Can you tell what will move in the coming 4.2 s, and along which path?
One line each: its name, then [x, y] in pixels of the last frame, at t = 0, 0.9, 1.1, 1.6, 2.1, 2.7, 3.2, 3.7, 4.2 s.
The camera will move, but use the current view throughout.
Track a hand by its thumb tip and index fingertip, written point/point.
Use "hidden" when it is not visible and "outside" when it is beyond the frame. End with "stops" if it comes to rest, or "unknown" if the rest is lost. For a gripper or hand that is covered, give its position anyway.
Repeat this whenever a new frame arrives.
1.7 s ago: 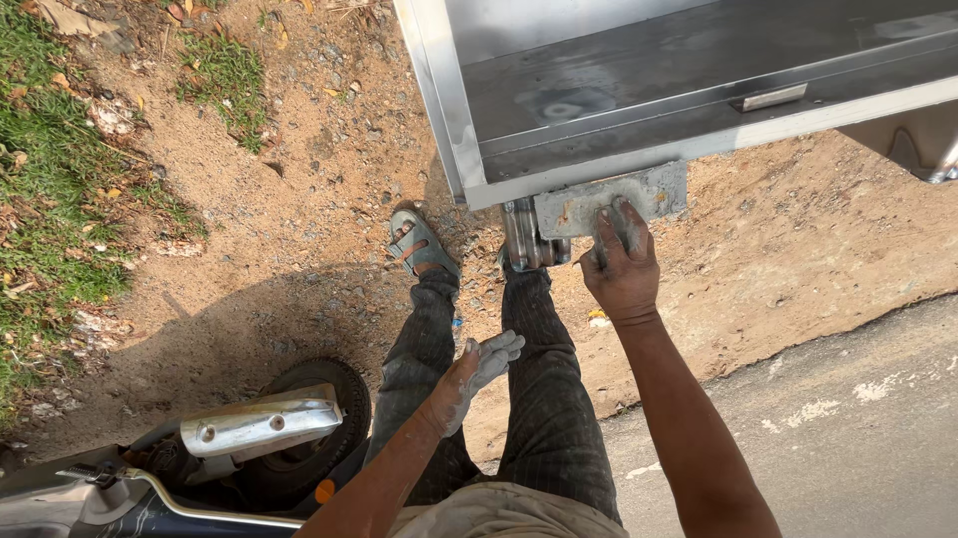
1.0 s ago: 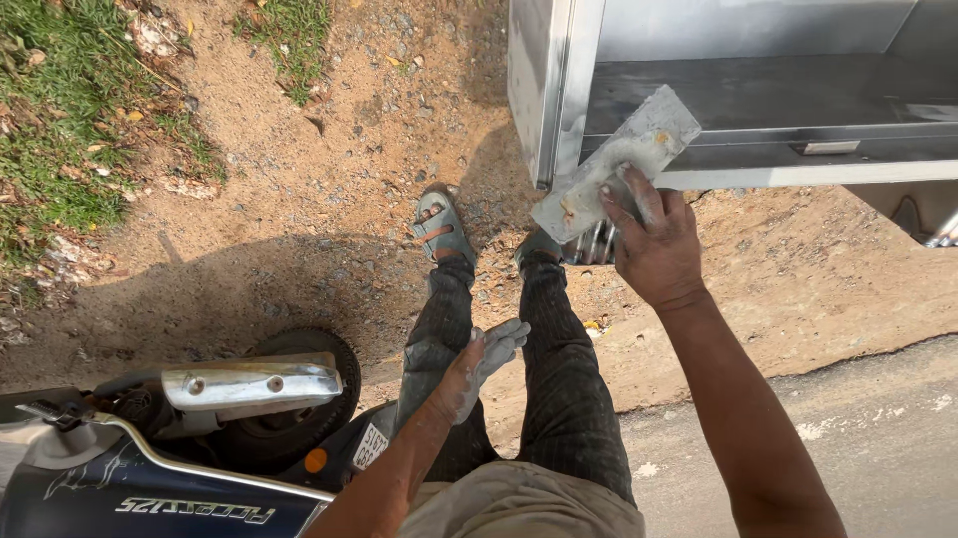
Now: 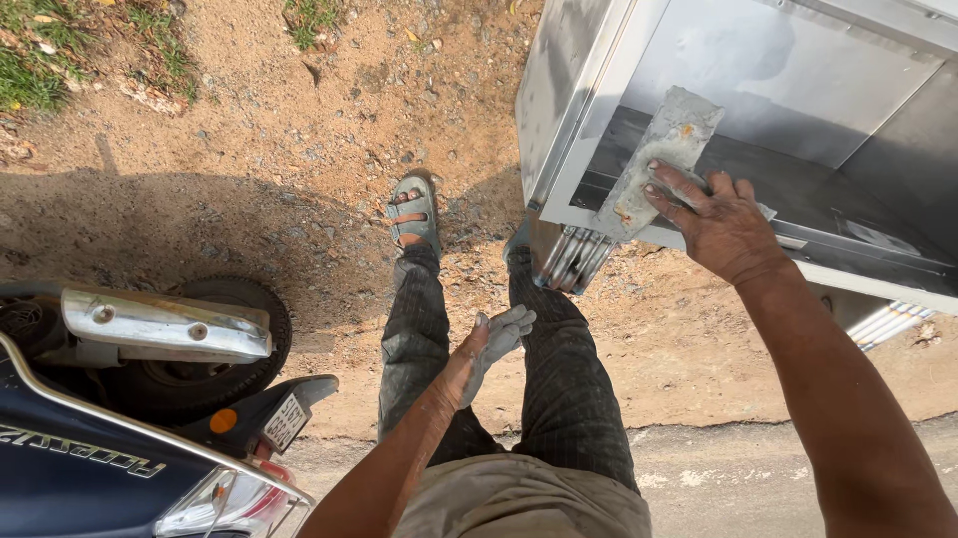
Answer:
wide metal putty knife: [662, 166] [711, 80] outside [617, 143] [552, 253] [555, 291] [616, 338] [538, 398] [800, 279]
left hand: [476, 314]/[523, 309] [458, 300]/[505, 297] [451, 294]/[499, 292] [427, 307]/[528, 317] [374, 292]/[463, 297] [434, 298]/[505, 294] [444, 298]/[492, 272] [512, 317]/[593, 340] [434, 232]/[491, 211]
right hand: [689, 225]/[641, 198] [737, 154]/[686, 108] [711, 1]/outside [583, 182]/[584, 138] [555, 303]/[583, 239] [566, 328]/[569, 325] [602, 379]/[620, 333] [553, 435]/[557, 413] [759, 296]/[788, 281]

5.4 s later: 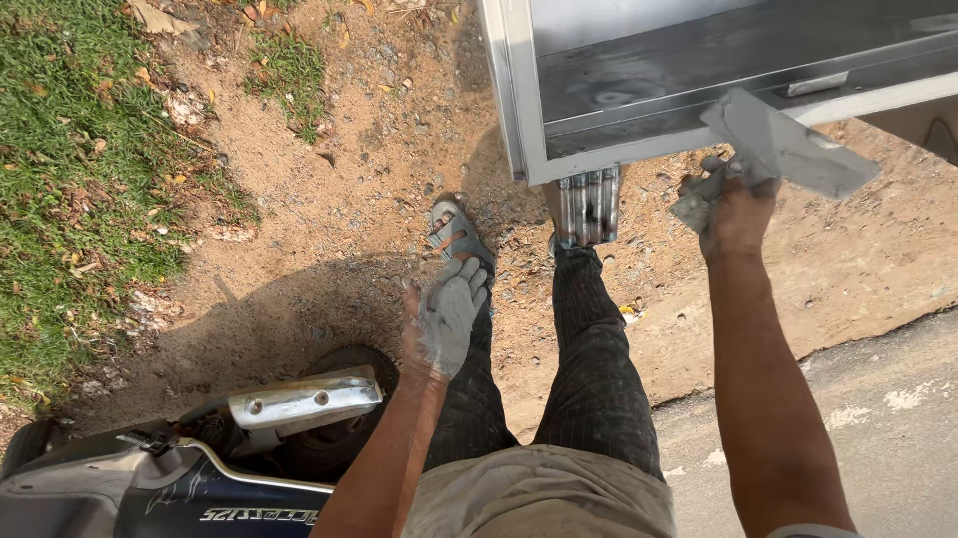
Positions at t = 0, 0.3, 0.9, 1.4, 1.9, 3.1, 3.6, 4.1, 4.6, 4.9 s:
wide metal putty knife: [778, 149] [627, 210] [637, 328] [652, 383] [871, 320] [769, 150] [769, 172] [846, 122] [912, 120] [941, 104]
left hand: [401, 282]/[459, 260] [419, 249]/[454, 222] [427, 289]/[482, 251] [670, 312]/[710, 310] [754, 324]/[844, 275] [657, 283]/[656, 242] [655, 276]/[668, 247] [702, 271]/[715, 249] [779, 255]/[786, 235] [790, 251]/[794, 235]
right hand: [731, 155]/[742, 149] [582, 250]/[579, 235] [634, 376]/[631, 337] [698, 435]/[658, 392] [889, 358]/[902, 354] [750, 209]/[762, 163] [744, 216]/[760, 174] [803, 187]/[835, 137] [874, 169]/[904, 123] [900, 161]/[930, 119]

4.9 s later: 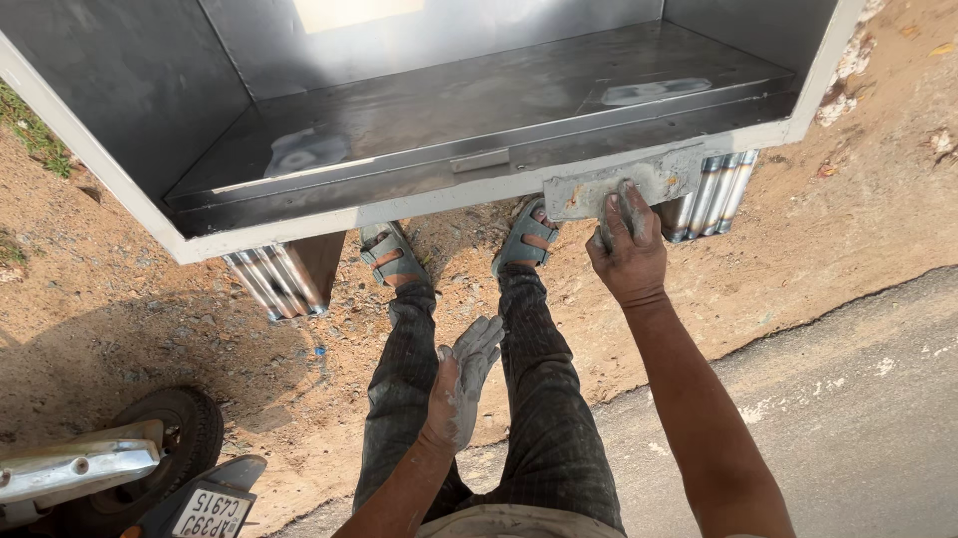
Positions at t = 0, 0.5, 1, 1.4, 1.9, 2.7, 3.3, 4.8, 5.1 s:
wide metal putty knife: [623, 187] [335, 244] [521, 200] [703, 164] [784, 157] [398, 444] [534, 204] [384, 214] [551, 176]
left hand: [443, 353]/[485, 321] [455, 415]/[482, 394] [479, 384]/[503, 359] [513, 379]/[532, 356] [458, 382]/[478, 357] [260, 356]/[297, 306] [433, 328]/[459, 312] [462, 335]/[487, 328] [480, 322]/[506, 313]
right hand: [600, 241]/[609, 203] [375, 289]/[368, 267] [543, 252]/[532, 229] [720, 211]/[702, 187] [728, 169]/[756, 139] [402, 490]/[391, 463] [521, 270]/[527, 223] [431, 263]/[418, 238] [582, 232]/[562, 202]

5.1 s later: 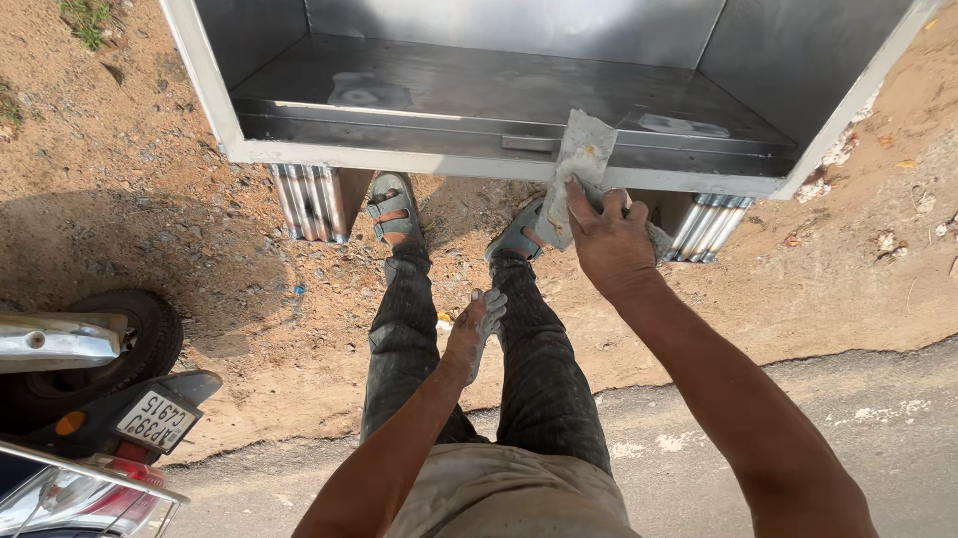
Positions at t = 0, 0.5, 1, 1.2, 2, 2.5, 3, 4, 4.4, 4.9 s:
wide metal putty knife: [576, 179] [753, 202] [639, 250] [599, 208] [623, 251] [721, 188] [482, 195] [325, 365] [576, 365] [394, 267]
left hand: [477, 293]/[497, 293] [490, 294]/[506, 293] [436, 289]/[452, 289] [430, 287]/[450, 286] [462, 292]/[473, 295] [441, 289]/[459, 289] [395, 287]/[413, 294] [233, 295]/[287, 244] [79, 445]/[177, 350] outside
right hand: [590, 235]/[579, 205] [757, 256]/[750, 217] [628, 301]/[649, 260] [576, 255]/[598, 217] [601, 293]/[616, 262] [692, 213]/[713, 200] [485, 234]/[498, 204] [341, 406]/[338, 386] [571, 424]/[574, 401] [392, 312]/[413, 284]

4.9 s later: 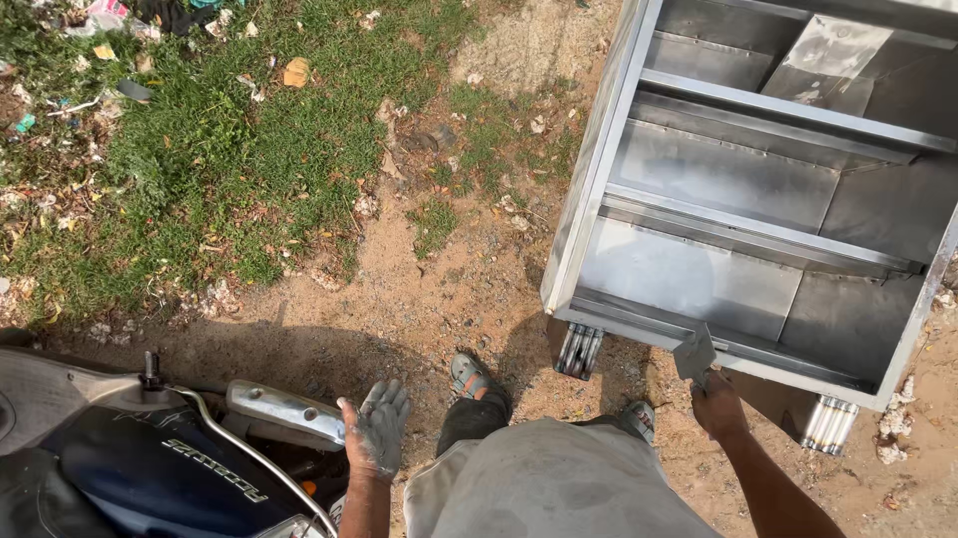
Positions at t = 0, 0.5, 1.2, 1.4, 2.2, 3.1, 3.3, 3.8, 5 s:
wide metal putty knife: [695, 357] [652, 274] outside outside outside [685, 7] outside [702, 13] [705, 11]
left hand: [339, 404]/[385, 384] [357, 185]/[404, 197] outside outside outside outside outside outside outside
right hand: [691, 380]/[700, 370] [640, 297]/[648, 287] [622, 1]/[623, 4] outside [657, 16]/outside [659, 28]/outside [669, 23]/outside [676, 34]/outside [685, 36]/outside

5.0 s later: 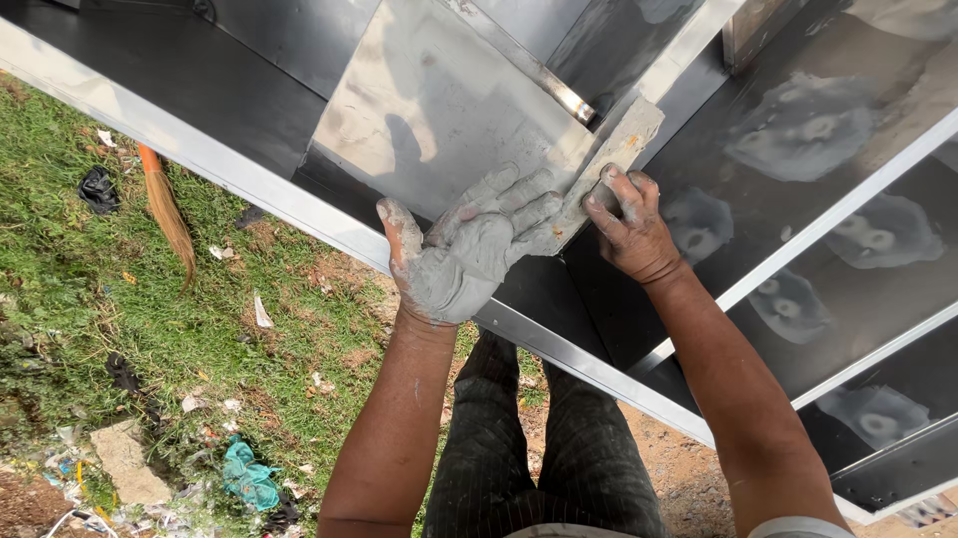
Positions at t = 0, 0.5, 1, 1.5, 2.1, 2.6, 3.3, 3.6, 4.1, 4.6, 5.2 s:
wide metal putty knife: [599, 176] [592, 241] [623, 248] [651, 219] [596, 252] [660, 200] [682, 161] [468, 301] outside outside outside
left hand: [377, 200]/[513, 171] [371, 201]/[511, 169] [388, 197]/[509, 175] [376, 200]/[513, 174] [371, 200]/[506, 171] [303, 374]/[450, 324] [236, 476]/[375, 397] outside/[10, 345] outside outside outside
right hand: [612, 212]/[585, 200] [609, 303]/[575, 270] [633, 316]/[603, 267] [665, 277]/[638, 240] [624, 302]/[597, 266] [683, 266]/[653, 209] [684, 239]/[667, 189] [496, 397]/[471, 309] outside outside outside

